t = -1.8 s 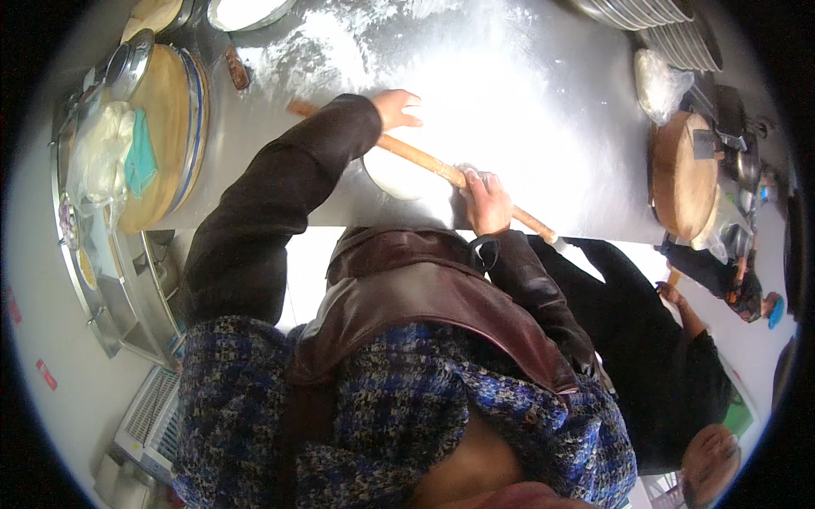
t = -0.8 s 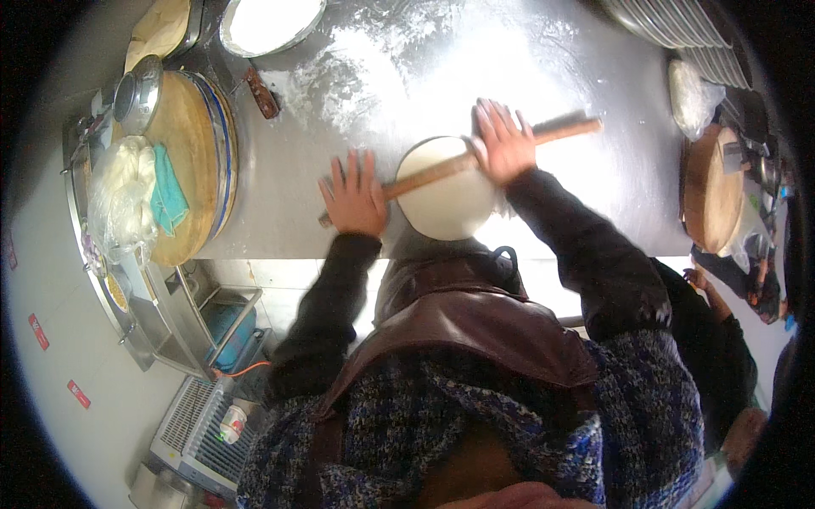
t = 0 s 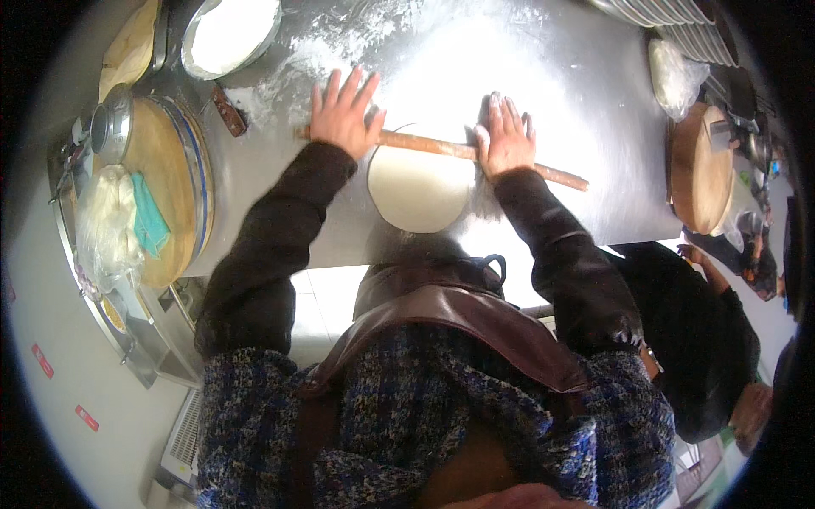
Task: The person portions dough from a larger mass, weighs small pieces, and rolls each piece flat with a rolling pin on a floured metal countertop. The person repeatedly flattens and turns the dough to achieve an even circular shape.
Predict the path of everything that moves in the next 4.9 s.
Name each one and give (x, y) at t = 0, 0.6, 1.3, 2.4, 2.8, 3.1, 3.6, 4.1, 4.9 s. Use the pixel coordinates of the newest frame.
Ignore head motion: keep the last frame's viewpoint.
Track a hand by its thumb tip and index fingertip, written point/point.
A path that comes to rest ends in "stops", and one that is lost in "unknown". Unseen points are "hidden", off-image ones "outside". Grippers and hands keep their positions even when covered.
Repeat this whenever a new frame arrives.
wooden rolling pin: (446, 149) (441, 123) (431, 187) (413, 114) (432, 186) (445, 130) (448, 119) (441, 137) (428, 182)
flat round piece of dough: (420, 178) (416, 172) (412, 180) (409, 177) (414, 183) (418, 171) (418, 166) (417, 169) (407, 166)
left hand: (379, 114)/(374, 78) (352, 112)/(342, 80) (361, 152)/(359, 142) (316, 109)/(296, 84) (353, 198)/(349, 168) (399, 71)/(395, 36) (378, 74)/(384, 43) (368, 116)/(369, 84) (337, 148)/(331, 128)
right hand: (479, 132)/(495, 103) (457, 95)/(475, 65) (456, 197)/(455, 178) (410, 68)/(420, 35) (466, 194)/(469, 168) (488, 113)/(515, 87) (481, 97)/(500, 69) (470, 131)/(489, 102) (467, 176)/(479, 157)

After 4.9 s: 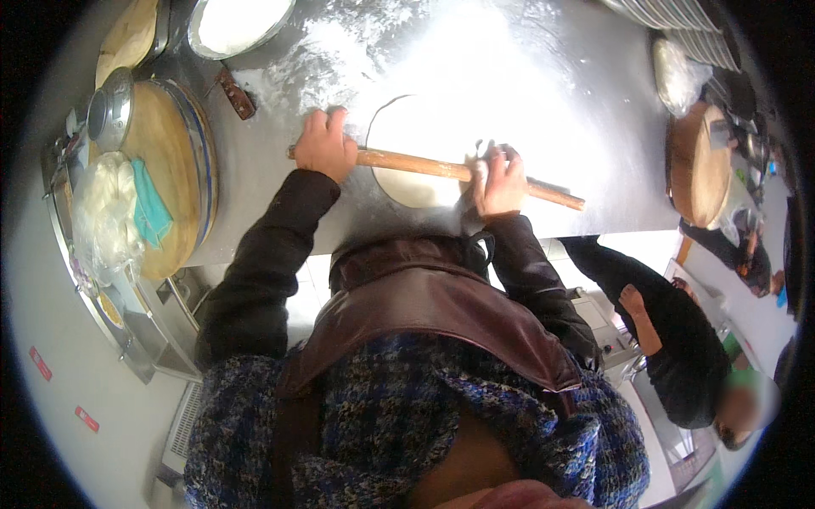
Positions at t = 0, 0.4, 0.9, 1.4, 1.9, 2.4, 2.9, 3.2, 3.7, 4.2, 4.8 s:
wooden rolling pin: (441, 168) (444, 121) (443, 143) (430, 130) (436, 100) (438, 174) (433, 139) (437, 169) (436, 173) (436, 143) (457, 77)
flat round piece of dough: (420, 151) (423, 119) (431, 118) (421, 125) (424, 111) (430, 172) (428, 163) (429, 168) (432, 165) (426, 151) (427, 125)
left hand: (348, 133)/(343, 112) (360, 67)/(347, 29) (407, 95)/(395, 61) (338, 108)/(335, 91) (350, 90)/(344, 95) (355, 164)/(347, 168) (347, 103)/(337, 84) (364, 164)/(354, 128) (377, 173)/(379, 144) (364, 136)/(368, 112) (399, 10)/outside
right hand: (479, 163)/(491, 145) (487, 101)/(495, 102) (483, 168)/(484, 147) (486, 115)/(495, 102) (478, 82)/(490, 91) (486, 147)/(491, 146) (486, 113)/(491, 110) (479, 146)/(491, 122) (482, 163)/(499, 132) (484, 145)/(499, 119) (505, 62)/(518, 49)

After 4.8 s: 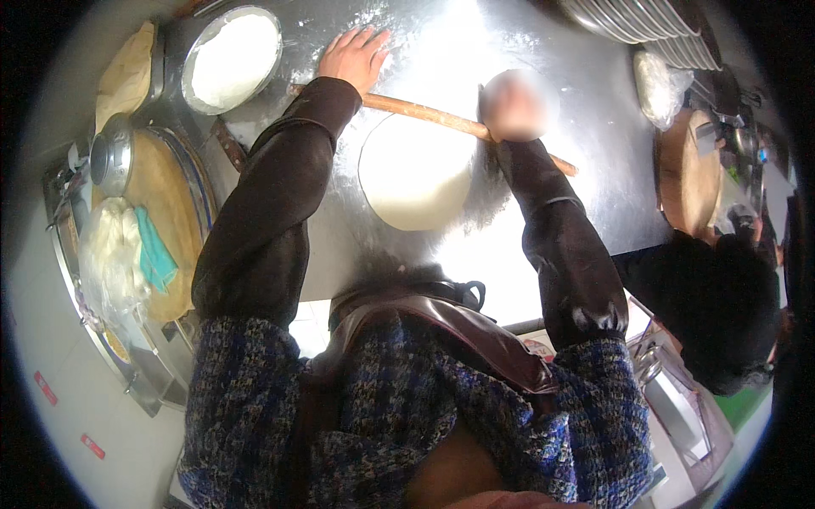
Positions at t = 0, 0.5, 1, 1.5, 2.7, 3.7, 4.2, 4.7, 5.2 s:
wooden rolling pin: (442, 118) (425, 172) (409, 153) (400, 159) (424, 193) (409, 205) (409, 181) (404, 148) (425, 209)
flat round piece of dough: (416, 169) (413, 189) (399, 199) (397, 199) (401, 201) (392, 215) (391, 203) stops
left hand: (382, 56)/(389, 34) (395, 146)/(388, 134) (333, 119)/(327, 88) (320, 164)/(308, 136) (357, 182)/(352, 149) (329, 198)/(323, 183) (334, 183)/(321, 155) (326, 123)/(316, 97) (364, 181)/(368, 150)
right hand: (488, 98)/(500, 84) (462, 196)/(459, 178) (447, 121)/(468, 90) (427, 126)/(441, 91) (460, 208)/(478, 180) (445, 207)/(449, 185) (441, 177)/(454, 147) (428, 119)/(440, 101) (461, 216)/(475, 189)

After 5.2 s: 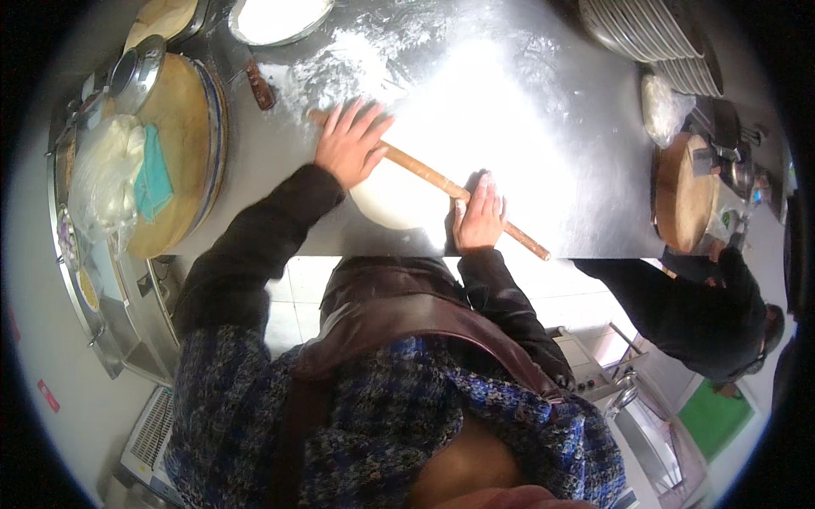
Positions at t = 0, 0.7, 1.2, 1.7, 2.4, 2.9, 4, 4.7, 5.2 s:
wooden rolling pin: (436, 178) (433, 166) (453, 176) (445, 132) (468, 142) (440, 179) (397, 96) (408, 149) (411, 165)
flat round piece of dough: (406, 173) (406, 169) (428, 186) (426, 187) (429, 183) (420, 182) (406, 151) (408, 160) (411, 164)
left hand: (382, 141)/(392, 111) (374, 150)/(355, 113) (384, 198)/(376, 195) (380, 103)/(374, 75) (441, 78)/(454, 51) (420, 132)/(419, 122) (312, 106)/(302, 80) (344, 140)/(343, 108) (339, 174)/(342, 143)
right hand: (468, 193)/(485, 168) (462, 197)/(467, 180) (493, 204)/(493, 186) (480, 115)/(497, 89) (513, 139)/(539, 122) (467, 207)/(469, 189) (413, 48)/(423, 24) (453, 142)/(468, 108) (461, 183)/(464, 161)

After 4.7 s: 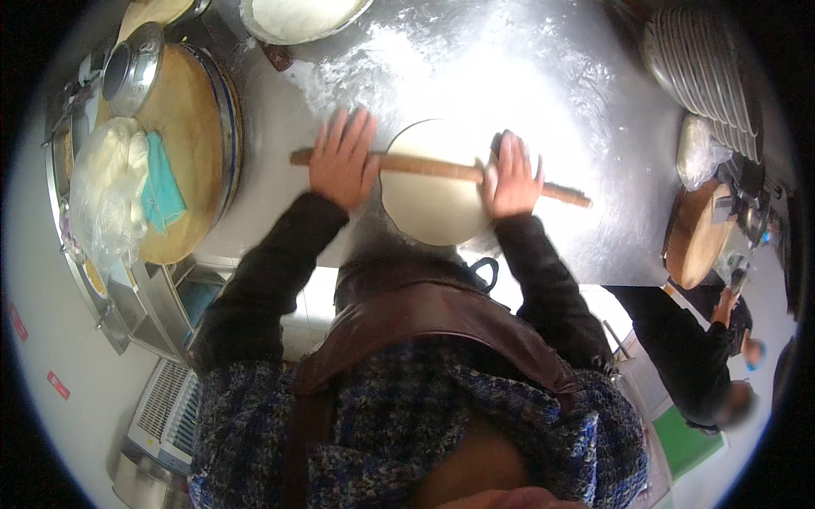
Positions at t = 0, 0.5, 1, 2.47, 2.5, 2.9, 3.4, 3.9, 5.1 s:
wooden rolling pin: (442, 168) (442, 183) (493, 134) (449, 192) (449, 191) (443, 192) (445, 190) (445, 208) (461, 189)
flat round piece of dough: (441, 181) (443, 181) (452, 173) (456, 175) (455, 174) (453, 173) (448, 175) (449, 202) (461, 190)
left hand: (374, 151)/(375, 116) (365, 183)/(371, 152) (467, 59)/(483, 30) (438, 216)/(453, 200) (440, 217)/(452, 200) (449, 207)/(452, 198) (444, 203)/(450, 178) (445, 220)/(447, 191) (446, 202)/(464, 171)
right hand: (488, 163)/(510, 130) (490, 204)/(497, 184) (547, 148)/(567, 133) (453, 134)/(449, 127) (434, 107)/(429, 100) (407, 120)/(406, 103) (464, 202)/(456, 171) (459, 215)/(457, 197) (463, 210)/(470, 170)

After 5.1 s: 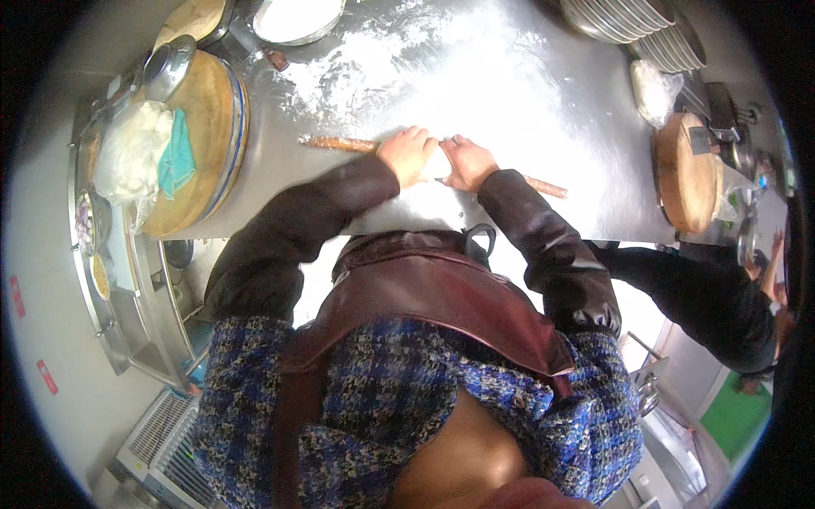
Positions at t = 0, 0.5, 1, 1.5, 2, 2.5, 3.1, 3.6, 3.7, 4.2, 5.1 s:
wooden rolling pin: (436, 157) (438, 167) (448, 123) (449, 74) (465, 179) (470, 94) (464, 148) (472, 88) (473, 88) (463, 18) (446, 93)
flat round piece of dough: (436, 158) (435, 168) (445, 122) (445, 77) (465, 176) (470, 93) (468, 148) (470, 92) (471, 90) (464, 22) (450, 95)
left hand: (425, 171)/(433, 136) (421, 177)/(431, 148) (442, 102)/(436, 103) (447, 61)/(439, 65) (469, 206)/(467, 176) (474, 84)/(468, 73) (466, 133)/(458, 132) (470, 80)/(464, 62) (476, 86)/(470, 64) (461, 3)/(451, 6) (446, 61)/(432, 40)
right hand: (442, 178)/(442, 142) (445, 166)/(446, 150) (445, 109)/(449, 105) (449, 65)/(453, 66) (471, 209)/(471, 177) (473, 83)/(475, 72) (470, 130)/(476, 128) (472, 75)/(475, 66) (475, 82)/(479, 64) (467, 9)/(470, 6) (442, 74)/(441, 56)

